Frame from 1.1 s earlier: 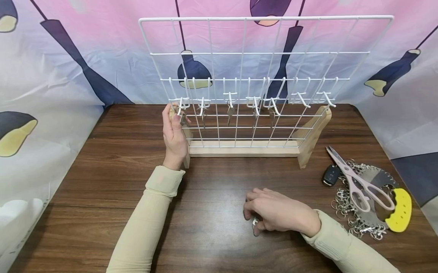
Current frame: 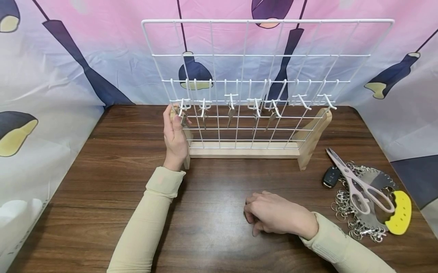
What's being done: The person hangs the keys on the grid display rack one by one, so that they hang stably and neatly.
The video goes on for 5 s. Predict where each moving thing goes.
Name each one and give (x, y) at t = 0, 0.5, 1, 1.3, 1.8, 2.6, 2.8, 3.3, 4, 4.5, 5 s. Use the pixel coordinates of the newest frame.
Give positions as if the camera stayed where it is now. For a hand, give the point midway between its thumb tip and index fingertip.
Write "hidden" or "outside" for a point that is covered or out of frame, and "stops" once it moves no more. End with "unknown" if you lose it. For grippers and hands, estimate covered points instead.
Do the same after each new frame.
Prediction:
silver key with ring: hidden hidden hidden hidden (262, 193) (302, 129) (302, 126) (303, 121) (300, 115) stops
right hand: (250, 231) (253, 227) (251, 227) (252, 223) (260, 191) (302, 123) (306, 117) (306, 114) (292, 131) (262, 208) (270, 223)

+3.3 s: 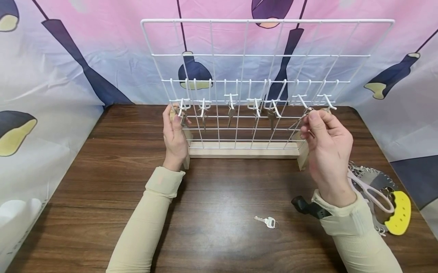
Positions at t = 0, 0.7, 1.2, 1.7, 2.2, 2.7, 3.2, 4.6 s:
right hand: (306, 114) (292, 131) (262, 209) (270, 224) (272, 222) (276, 220) (272, 213) unknown

